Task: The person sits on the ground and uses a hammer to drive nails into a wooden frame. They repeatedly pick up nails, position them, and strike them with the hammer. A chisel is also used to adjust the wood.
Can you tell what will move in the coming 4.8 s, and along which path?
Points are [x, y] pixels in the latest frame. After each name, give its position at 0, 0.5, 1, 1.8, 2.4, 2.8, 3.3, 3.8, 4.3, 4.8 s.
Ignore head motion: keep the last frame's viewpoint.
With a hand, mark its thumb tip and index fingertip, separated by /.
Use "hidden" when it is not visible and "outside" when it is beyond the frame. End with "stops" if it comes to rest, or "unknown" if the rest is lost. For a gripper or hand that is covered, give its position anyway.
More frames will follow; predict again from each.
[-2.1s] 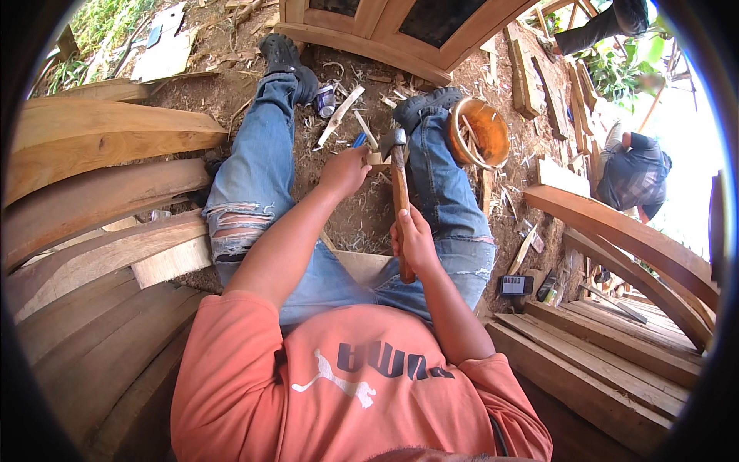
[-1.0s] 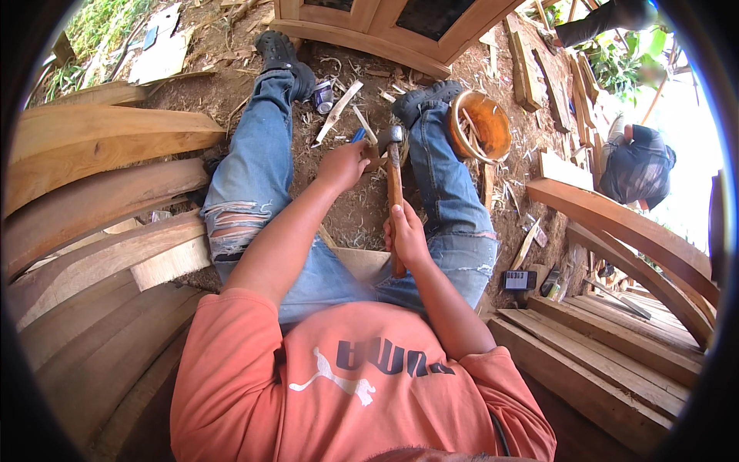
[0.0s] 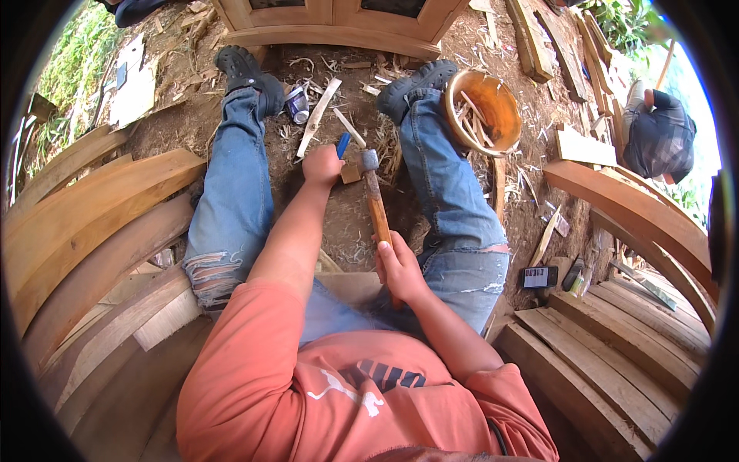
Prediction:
wooden-handled hatchet: [376, 208] [367, 208] [366, 200] [380, 197] [386, 196] [384, 195] [384, 194] [382, 192] stops
blue-handled chisel: [342, 148] [306, 163] [292, 163] [312, 165] [305, 163] [310, 159] [316, 160] [326, 154] stops
left hand: [341, 162]/[332, 158] [311, 168]/[302, 169] [305, 156]/[299, 152] [320, 153]/[315, 148] [310, 149]/[301, 148] [316, 144]/[306, 145] [322, 145]/[311, 145] [334, 142]/[320, 141] stops
right hand: [380, 241]/[372, 240] [372, 239]/[366, 237] [368, 229]/[363, 229] [383, 222]/[368, 225] [387, 220]/[377, 225] [384, 220]/[378, 229] [383, 220]/[377, 230] [381, 219]/[373, 224] stops

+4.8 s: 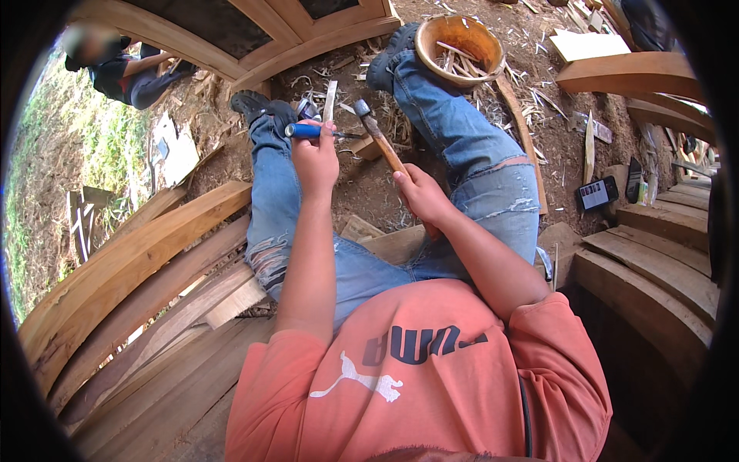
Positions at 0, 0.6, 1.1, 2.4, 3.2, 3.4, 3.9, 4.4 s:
wooden-handled hatchet: [387, 151] [387, 152] [387, 151] [383, 90] [342, 104] [353, 127] [358, 104] [367, 121]
blue-handled chisel: [321, 132] [324, 129] [316, 138] [340, 119] [342, 118] [349, 122] stops
left hand: [326, 122]/[320, 126] [340, 120]/[330, 125] [320, 127]/[314, 130] [351, 117]/[338, 117] [358, 117]/[345, 120] [355, 119]/[348, 116] [363, 119]/[349, 118] [365, 120]/[350, 117]
right hand: [394, 175]/[395, 180] [395, 174]/[394, 179] [394, 175]/[394, 177] [411, 131]/[415, 99] [382, 142]/[400, 122] [388, 153]/[407, 136] [400, 142]/[419, 128] [404, 148]/[424, 138]

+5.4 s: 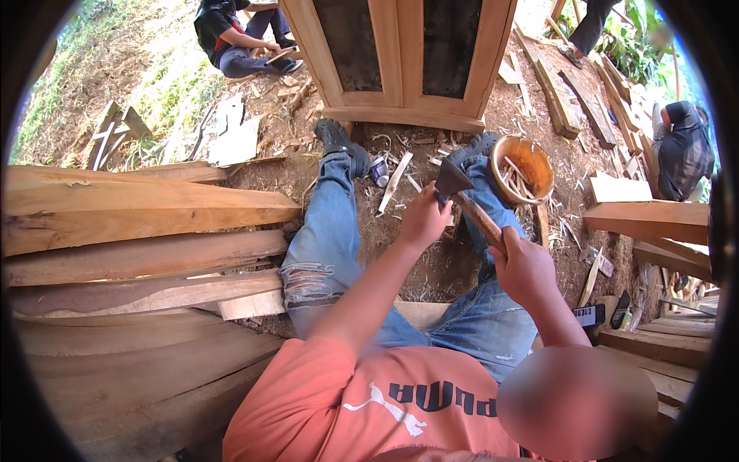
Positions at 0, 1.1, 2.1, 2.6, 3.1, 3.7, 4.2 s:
wooden-handled hatchet: [476, 214] [454, 236] [445, 223] stops
blue-handled chisel: [441, 201] [422, 189] [397, 182] [392, 175] [402, 191] stops
left hand: [448, 203]/[438, 191] [431, 190]/[420, 186] [410, 182]/[396, 180] [406, 172]/[389, 170] [416, 191]/[403, 191] stops
right hand: [495, 248]/[508, 243] [459, 261]/[468, 261] [447, 245]/[458, 244] [446, 253]/[456, 252] stops

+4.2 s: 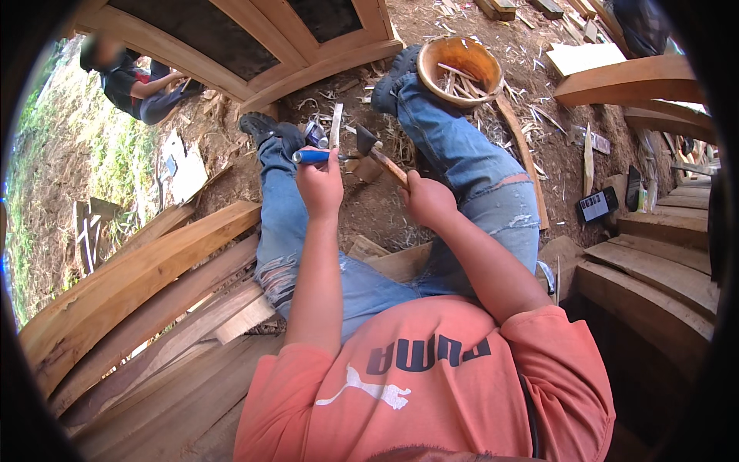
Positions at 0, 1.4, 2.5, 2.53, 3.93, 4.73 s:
wooden-handled hatchet: [390, 166] [346, 135] [354, 140] [355, 136] [390, 169] [387, 139]
blue-handled chisel: [324, 156] [337, 142] [341, 145] [341, 143] [321, 149] [326, 146]
left hand: [335, 149]/[323, 154] [351, 142]/[330, 138] [353, 143]/[334, 140] [353, 143]/[334, 139] [333, 142]/[319, 144] [340, 141]/[325, 144]
right hand: [404, 192]/[415, 188] [385, 168]/[404, 155] [394, 164]/[411, 152] [397, 163]/[413, 151] [403, 194]/[413, 191] [395, 171]/[407, 165]

